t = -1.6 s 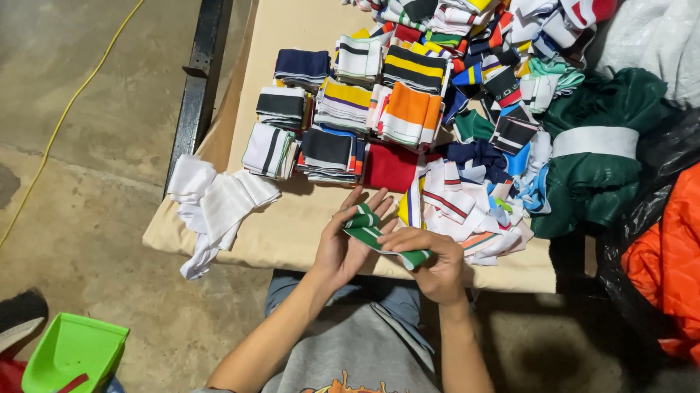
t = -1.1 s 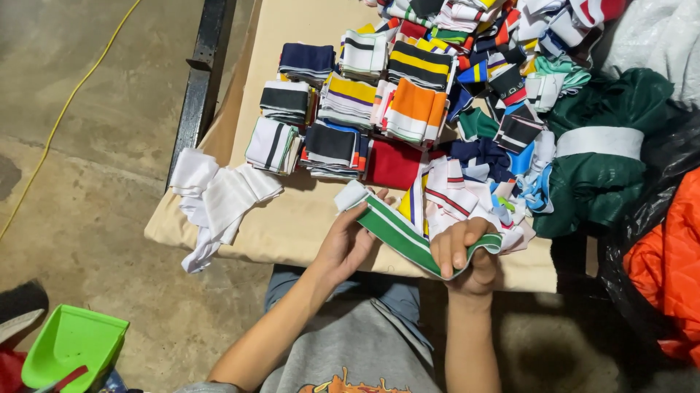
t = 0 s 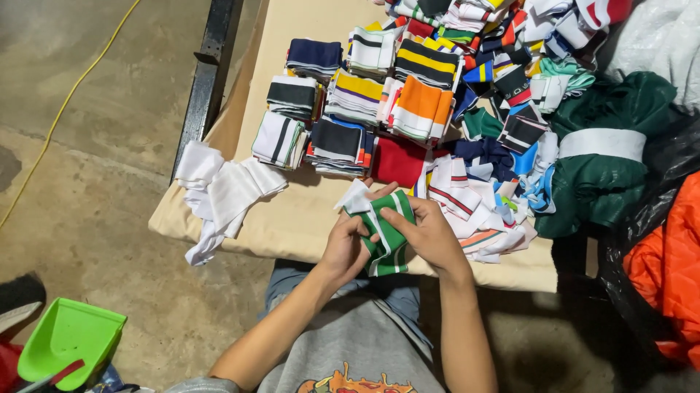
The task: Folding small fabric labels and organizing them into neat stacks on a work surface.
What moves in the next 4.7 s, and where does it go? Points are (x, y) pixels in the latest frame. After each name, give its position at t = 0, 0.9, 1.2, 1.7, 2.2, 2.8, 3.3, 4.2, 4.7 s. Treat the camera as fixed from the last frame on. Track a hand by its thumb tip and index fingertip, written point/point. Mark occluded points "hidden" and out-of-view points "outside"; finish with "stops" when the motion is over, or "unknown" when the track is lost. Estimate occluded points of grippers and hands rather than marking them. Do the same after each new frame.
green fabric strip with white stripes: (385, 229) (378, 228) (384, 227) (381, 231) (350, 195) (346, 194) (381, 211) stops
left hand: (371, 233)/(377, 183) (349, 176)/(365, 162) (363, 186)/(380, 172) (379, 188)/(400, 204) (295, 155)/(315, 135) (276, 161)/(290, 139) (370, 204)/(389, 181) (384, 229)/(375, 175) (374, 208)/(383, 211)
right hand: (378, 213)/(383, 222) (385, 225)/(390, 234) (382, 207)/(379, 218) (373, 208)/(372, 219) (386, 221)/(384, 235) (399, 209)/(410, 222) (390, 205)/(402, 180) (392, 205)/(399, 180) (409, 207)/(415, 183)

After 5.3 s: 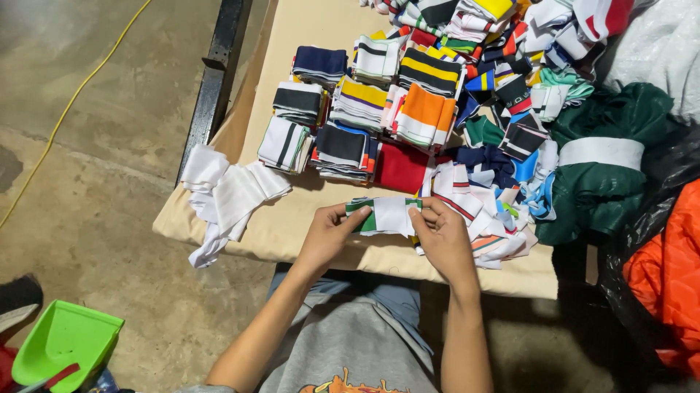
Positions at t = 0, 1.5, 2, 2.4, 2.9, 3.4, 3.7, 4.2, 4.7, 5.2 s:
green fabric strip with white stripes: (384, 216) (375, 204) (368, 184) (350, 142) (354, 148) (344, 149) stops
yellow and white label with purple stripe: (421, 198) (421, 198) hidden hidden hidden hidden hidden (430, 205) (452, 203) (453, 200)
left hand: (369, 209)/(375, 208) (356, 213)/(367, 203) (341, 194)/(349, 187) (333, 152)/(333, 143) (353, 163)/(350, 143) (354, 186)/(362, 145) (359, 196)/(364, 144) (417, 253)/(419, 235) (403, 228)/(403, 209) (397, 222)/(395, 220)
right hand: (411, 211)/(407, 206) (395, 208)/(389, 194) (375, 197)/(386, 170) (360, 151)/(367, 131) (365, 158)/(377, 132) (363, 190)/(358, 160) (365, 191)/(369, 158) (439, 196)/(445, 186) (476, 194)/(472, 187) (450, 186)/(469, 179)

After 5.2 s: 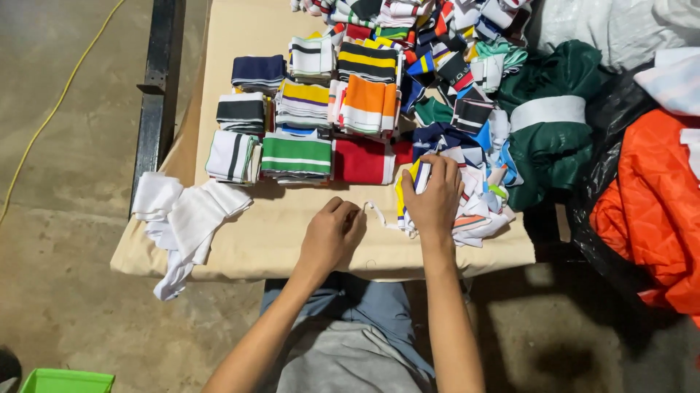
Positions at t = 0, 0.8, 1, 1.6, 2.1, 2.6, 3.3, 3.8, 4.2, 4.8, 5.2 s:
bundle of white labels with red stripes: (396, 15) (396, 15) (396, 15) (396, 15) (396, 15) (396, 15) (396, 15) (402, 14) (466, 33) (417, 131) (412, 145)
blue label with yellow stripe: (421, 66) (421, 66) (421, 66) (421, 66) (421, 66) (439, 75) hidden hidden (424, 81) stops
left hand: (360, 215)/(359, 214) (368, 221)/(362, 213) (369, 219)/(364, 216) (371, 213)/(364, 222) (426, 167)/(414, 172) (427, 176)/(422, 175) (422, 170)/(406, 176) (411, 165)/(395, 174) (407, 158)/(405, 162) (407, 155)/(403, 121) (412, 161)/(404, 144)
right hand: (405, 170)/(423, 160) (408, 177)/(412, 162) (408, 177)/(413, 173) (410, 169)/(414, 169) (414, 92)/(422, 96) (446, 84)/(451, 80) (423, 53)/(421, 65) (415, 6)/(414, 17) (474, 30)/(471, 34) (431, 141)/(435, 140) (423, 158)/(419, 141)

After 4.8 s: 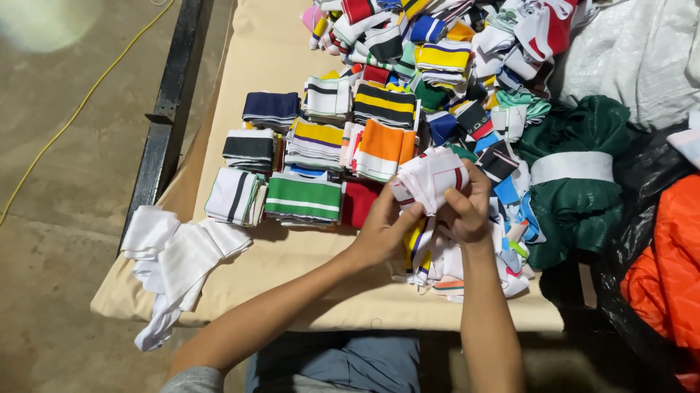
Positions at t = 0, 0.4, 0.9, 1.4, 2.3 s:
bundle of white labels with red stripes: (430, 179) (424, 195) (422, 180) (403, 204) (364, 237)
left hand: (418, 205)/(416, 168) (424, 214)/(417, 195) (400, 194)/(401, 177) (401, 206)/(399, 196) (359, 248)/(357, 239)
right hand: (446, 192)/(450, 192) (437, 213)/(433, 192) (425, 183)/(429, 187) (402, 213)/(407, 201) (380, 247)/(356, 204)

